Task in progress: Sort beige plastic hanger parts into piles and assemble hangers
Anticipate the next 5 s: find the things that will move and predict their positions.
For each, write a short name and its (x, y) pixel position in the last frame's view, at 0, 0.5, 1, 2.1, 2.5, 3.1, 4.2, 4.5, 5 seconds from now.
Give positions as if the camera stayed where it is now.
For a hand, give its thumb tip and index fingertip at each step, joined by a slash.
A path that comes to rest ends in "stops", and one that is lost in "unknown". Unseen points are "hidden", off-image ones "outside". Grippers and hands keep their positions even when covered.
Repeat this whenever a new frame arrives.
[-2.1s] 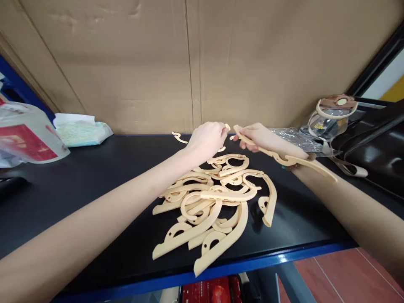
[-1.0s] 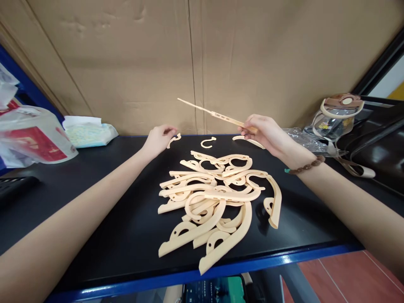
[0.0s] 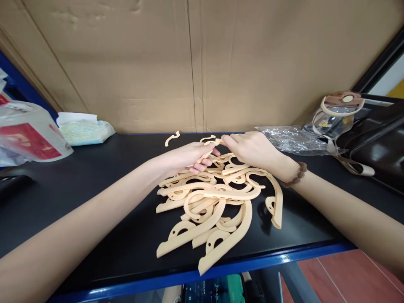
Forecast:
beige hanger arm: (222, 141) (243, 150) (245, 137) hidden hidden hidden (254, 145) hidden hidden
beige hanger end piece: (203, 157) (203, 148) (172, 141) (165, 144) stops
beige folding hanger: (236, 168) (236, 168) (236, 168) (221, 153) (224, 164) (238, 178) (287, 154) (236, 139) (200, 161)
beige hanger end piece: hidden hidden hidden hidden (211, 169) (200, 161) (175, 139) (174, 139) (171, 139)
left hand: (221, 143)/(219, 156) (208, 152)/(201, 159) (173, 142)/(172, 134) (212, 138)/(206, 142) (218, 142)/(217, 153) (218, 134)/(220, 143) (181, 131)/(176, 127) (194, 111)/(212, 136) (223, 150)/(220, 158)
right hand: (232, 146)/(227, 145) (235, 135)/(235, 143) (247, 134)/(245, 135) (221, 140)/(220, 135) (222, 142)/(222, 144) (225, 136)/(225, 139) (254, 100)/(245, 112) (254, 111)/(254, 111) (220, 145)/(214, 146)

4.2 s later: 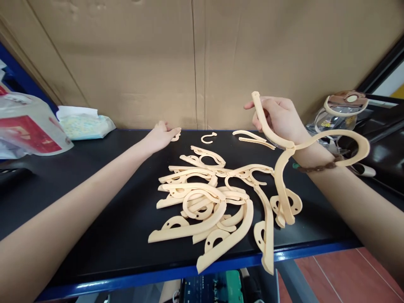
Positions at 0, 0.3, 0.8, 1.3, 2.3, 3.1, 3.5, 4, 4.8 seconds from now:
beige folding hanger: (289, 151) (238, 136) (202, 157) (198, 157) (220, 136) (268, 152) (270, 143) (227, 118) (228, 132)
beige hanger hook: hidden hidden hidden hidden (216, 149) (224, 137) (217, 138) (221, 141) (221, 141)
beige hanger end piece: hidden hidden hidden hidden hidden (324, 184) (305, 172) (202, 139) (216, 136)
left hand: (182, 127)/(177, 123) (196, 107)/(213, 132) (225, 147)/(222, 155) (222, 157)/(213, 166) (214, 132)/(214, 146) (224, 133)/(224, 143) (220, 121)/(213, 134) (211, 133)/(217, 137) (218, 141)/(220, 152)
right hand: (257, 97)/(248, 109) (256, 108)/(257, 108) (222, 141)/(215, 143) (219, 144)/(219, 148) (222, 132)/(225, 142) (233, 124)/(236, 139) (247, 104)/(246, 123) (244, 124)/(246, 121) (231, 134)/(222, 132)

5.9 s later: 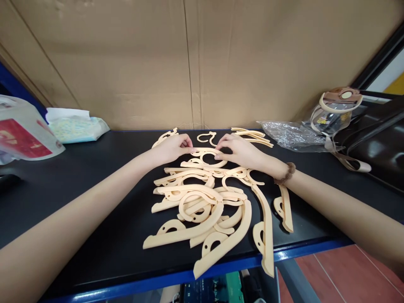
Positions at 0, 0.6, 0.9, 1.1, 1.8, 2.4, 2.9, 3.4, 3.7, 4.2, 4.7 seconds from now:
beige folding hanger: (205, 157) (225, 120) (242, 115) (249, 132) (259, 169) (267, 169) (283, 150) (264, 122) (234, 119) (224, 149) (210, 137)
beige hanger end piece: hidden hidden (192, 116) (188, 145) (208, 142) (214, 135) (173, 130) (170, 138) hidden hidden hidden
beige hanger hook: hidden hidden hidden hidden hidden hidden hidden hidden hidden (235, 170) (205, 147)
left hand: (199, 151)/(191, 149) (201, 113)/(206, 116) (199, 113)/(200, 122) (206, 130)/(205, 138) (216, 140)/(216, 150) (216, 136)/(212, 153) (173, 130)/(172, 129) (206, 117)/(221, 140) (208, 116)/(217, 139) (207, 138)/(201, 154) (211, 133)/(201, 144)
right hand: (214, 156)/(216, 154) (232, 113)/(235, 115) (244, 100)/(246, 105) (237, 116)/(242, 118) (222, 138)/(229, 151) (221, 132)/(238, 150) (242, 106)/(244, 128) (275, 76)/(267, 101) (260, 83)/(258, 101) (250, 115)/(252, 112) (226, 138)/(226, 145)

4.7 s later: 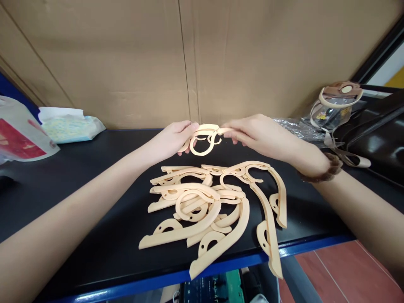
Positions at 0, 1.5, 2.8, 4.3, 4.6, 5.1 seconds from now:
beige folding hanger: (207, 135) (202, 131) (243, 126) (215, 131) stops
beige hanger hook: (202, 145) (197, 145) (224, 124) hidden hidden hidden
beige hanger end piece: hidden hidden (332, 145) (189, 130) (187, 129) (197, 134)
left hand: (208, 130)/(199, 142) (199, 119)/(210, 129) (225, 126)/(221, 138) (192, 121)/(200, 123) (189, 126)/(196, 130) (205, 139)/(204, 150)
right hand: (223, 135)/(224, 143) (217, 130)/(213, 135) (242, 124)/(246, 135) (226, 134)/(225, 130) (225, 132)/(224, 130) (225, 131)/(227, 132)

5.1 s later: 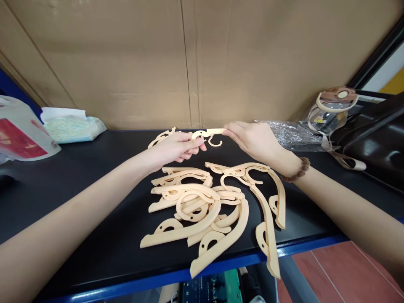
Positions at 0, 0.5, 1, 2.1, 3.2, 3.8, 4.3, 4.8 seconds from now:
beige folding hanger: (217, 132) (217, 142) (217, 140) (246, 127) hidden hidden hidden hidden
beige hanger end piece: (198, 136) (198, 141) (199, 138) (174, 134) (170, 140) hidden hidden hidden
beige folding hanger: (265, 168) (265, 168) (265, 168) (265, 168) (260, 171) (266, 176) (285, 151) (261, 128)
beige hanger end piece: hidden hidden hidden hidden hidden (200, 166) (171, 138) (167, 139)
left hand: (206, 141)/(205, 152) (203, 147)/(199, 157) (205, 146)/(204, 155) (178, 138)/(174, 137) (229, 151)/(228, 155) (218, 147)/(218, 160) (174, 125)/(174, 132) (204, 117)/(223, 146)
right hand: (225, 133)/(227, 134) (221, 137)/(225, 150) (218, 143)/(222, 142) (253, 128)/(249, 131) (216, 143)/(220, 146) (228, 148)/(222, 152) (238, 116)/(233, 125) (262, 110)/(270, 105)

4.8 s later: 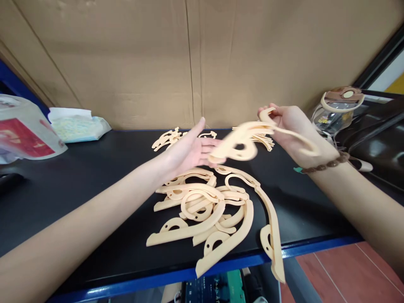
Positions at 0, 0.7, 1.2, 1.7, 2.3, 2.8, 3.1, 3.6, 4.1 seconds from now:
beige folding hanger: (265, 128) (208, 145) (206, 153) (207, 147) (210, 139) (225, 135) (226, 134) (263, 129) (271, 120)
beige hanger arm: hidden (223, 135) (224, 146) (250, 124) (258, 132) hidden hidden hidden hidden
beige hanger hook: hidden hidden hidden hidden (204, 151) (209, 156) (216, 152) (205, 136) (200, 137)
left hand: (208, 117)/(227, 146) (220, 142)/(222, 148) (224, 161)/(206, 160) unknown
right hand: (266, 110)/(274, 105) (222, 138)/(219, 137) (221, 146)/(232, 157) (253, 123)/(248, 124) (218, 137)/(212, 148) (228, 135)/(225, 133) (232, 132)/(233, 141) (256, 104)/(248, 107) (271, 101)/(286, 87)

